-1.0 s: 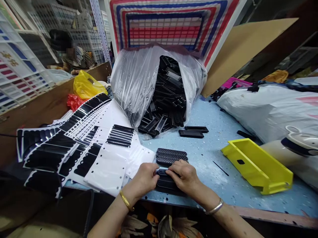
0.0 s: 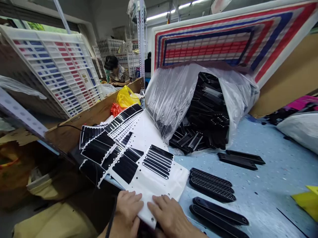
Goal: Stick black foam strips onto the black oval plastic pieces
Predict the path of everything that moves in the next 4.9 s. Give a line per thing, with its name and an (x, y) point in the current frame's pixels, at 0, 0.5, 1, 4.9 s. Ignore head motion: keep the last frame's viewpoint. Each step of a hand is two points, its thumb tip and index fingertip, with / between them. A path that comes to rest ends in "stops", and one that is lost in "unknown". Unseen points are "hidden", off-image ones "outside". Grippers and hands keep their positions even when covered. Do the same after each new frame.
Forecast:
white backing sheet with black strips: (153, 180) (154, 200) (161, 199) hidden
left hand: (136, 217)/(147, 207) (138, 190)/(145, 194) (155, 186)/(158, 184) unknown

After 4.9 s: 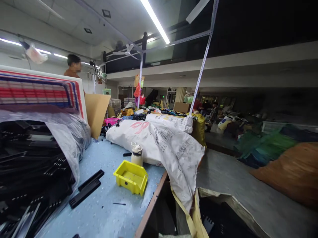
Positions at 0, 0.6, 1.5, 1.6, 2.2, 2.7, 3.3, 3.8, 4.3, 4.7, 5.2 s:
black adhesive foam strip: hidden (95, 220) (65, 236) (82, 237) outside outside outside outside outside outside outside

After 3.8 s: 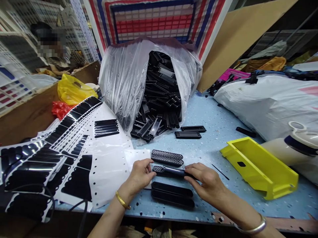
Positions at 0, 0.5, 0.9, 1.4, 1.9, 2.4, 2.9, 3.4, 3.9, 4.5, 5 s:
black adhesive foam strip: (174, 171) (165, 171) stops
left hand: (153, 174)/(156, 166) (154, 173)/(157, 168) (155, 173)/(157, 169) (155, 173)/(157, 169) (154, 173)/(157, 167) (154, 172)/(157, 168) (155, 166)/(155, 170) (154, 173)/(158, 169) stops
right hand: (187, 174)/(182, 174) (178, 172)/(176, 175) (177, 172)/(176, 176) (176, 172)/(176, 177) (176, 172)/(175, 177) (176, 172)/(175, 177) stops

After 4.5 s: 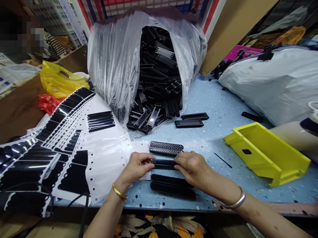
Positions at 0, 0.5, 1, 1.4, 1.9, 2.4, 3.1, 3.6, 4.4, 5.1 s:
left hand: (154, 166)/(157, 160) (154, 165)/(157, 160) (154, 165)/(157, 160) (154, 166)/(157, 160) (155, 161)/(156, 160) (154, 166)/(156, 160) (153, 161)/(156, 159) (155, 160)/(155, 164) stops

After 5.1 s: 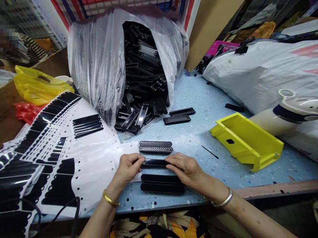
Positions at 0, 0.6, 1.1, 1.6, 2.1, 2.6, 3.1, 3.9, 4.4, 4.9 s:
thin black pick tool: (210, 152) (210, 152) (210, 152) (210, 152) (210, 152) (208, 151) (191, 167) (179, 163) (176, 162) (174, 160)
left hand: (146, 158)/(146, 163) (146, 158)/(146, 163) (146, 159)/(145, 164) (145, 159)/(144, 164) (140, 158)/(143, 155) (172, 168)/(170, 169) (169, 168)/(170, 170) (168, 168)/(168, 172) stops
right hand: (168, 164)/(161, 162) (169, 165)/(161, 161) (167, 165)/(163, 161) (189, 163)/(187, 163) (176, 168)/(172, 159) (210, 149)/(211, 157) (192, 170)/(183, 165) (189, 165)/(182, 174) (187, 166)/(179, 172) (178, 164)/(181, 165)

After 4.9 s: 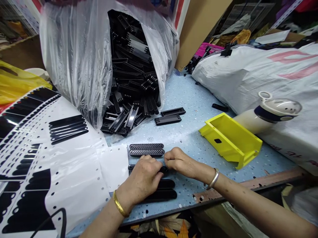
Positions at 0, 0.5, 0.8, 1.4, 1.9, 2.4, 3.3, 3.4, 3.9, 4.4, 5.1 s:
thin black pick tool: (165, 163) (177, 161) (193, 146) stops
left hand: (160, 173)/(159, 177) (161, 174)/(161, 176) (161, 173)/(160, 176) (154, 173)/(157, 172) (139, 170)/(147, 172) (139, 171)/(146, 172) (140, 171)/(143, 174) (140, 171)/(144, 174) (138, 171)/(141, 172) stops
right hand: (169, 167)/(173, 168) (178, 159)/(175, 163) (194, 151)/(190, 149) (165, 168)/(168, 174) (164, 169)/(169, 177) (162, 169)/(168, 178) (166, 165)/(171, 173) (166, 166)/(171, 173) (166, 164)/(173, 172) (161, 169)/(169, 182) (167, 163)/(173, 170)

